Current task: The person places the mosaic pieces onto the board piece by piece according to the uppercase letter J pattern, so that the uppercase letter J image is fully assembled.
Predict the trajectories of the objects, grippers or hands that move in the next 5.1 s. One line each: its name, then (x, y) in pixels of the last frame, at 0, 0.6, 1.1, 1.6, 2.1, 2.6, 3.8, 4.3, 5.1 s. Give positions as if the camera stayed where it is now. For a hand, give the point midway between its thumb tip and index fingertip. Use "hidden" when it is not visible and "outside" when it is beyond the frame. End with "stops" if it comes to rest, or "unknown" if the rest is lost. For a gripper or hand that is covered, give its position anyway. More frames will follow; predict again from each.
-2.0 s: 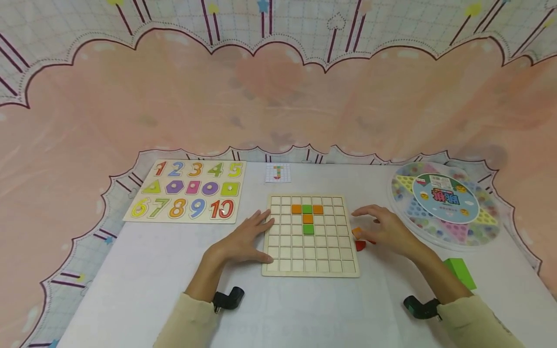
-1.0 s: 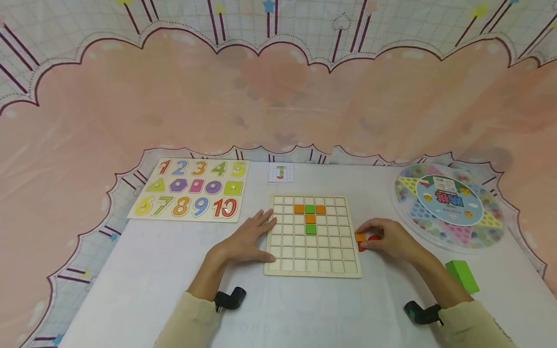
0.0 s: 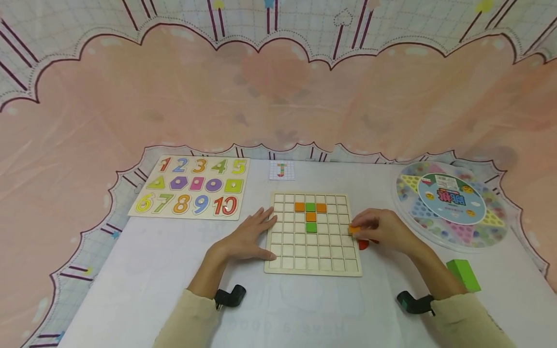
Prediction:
orange square mosaic tile: (354, 229) (321, 238) (312, 240) stops
red quarter-circle mosaic tile: (375, 238) (375, 238) (375, 238) (375, 238) (375, 238) (375, 238) (376, 239) (376, 239) (369, 226)
right hand: (345, 231) (312, 241) (305, 243) (303, 243) (304, 242) (306, 242) (369, 242) (368, 240) (359, 228)

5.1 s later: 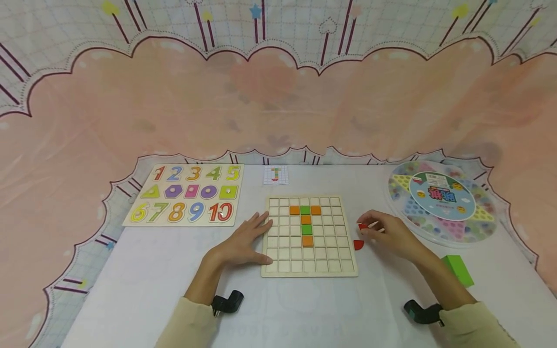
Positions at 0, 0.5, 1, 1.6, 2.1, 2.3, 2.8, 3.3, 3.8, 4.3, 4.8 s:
red quarter-circle mosaic tile: (363, 226) (344, 234) (320, 243) (311, 250) stops
right hand: (353, 228) (333, 236) (309, 248) (302, 254) (298, 255) (298, 255) (300, 255) (310, 241) (349, 232) (347, 240) (348, 244)

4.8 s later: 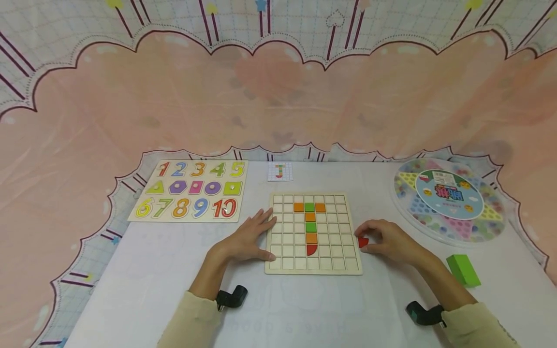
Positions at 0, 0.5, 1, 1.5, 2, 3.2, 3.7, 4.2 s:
red quarter-circle mosaic tile: (363, 243) (364, 242) (363, 232) (331, 240) (306, 249) (300, 248) stops
right hand: (352, 242) (355, 243) (349, 237) (323, 244) (298, 254) (291, 254) stops

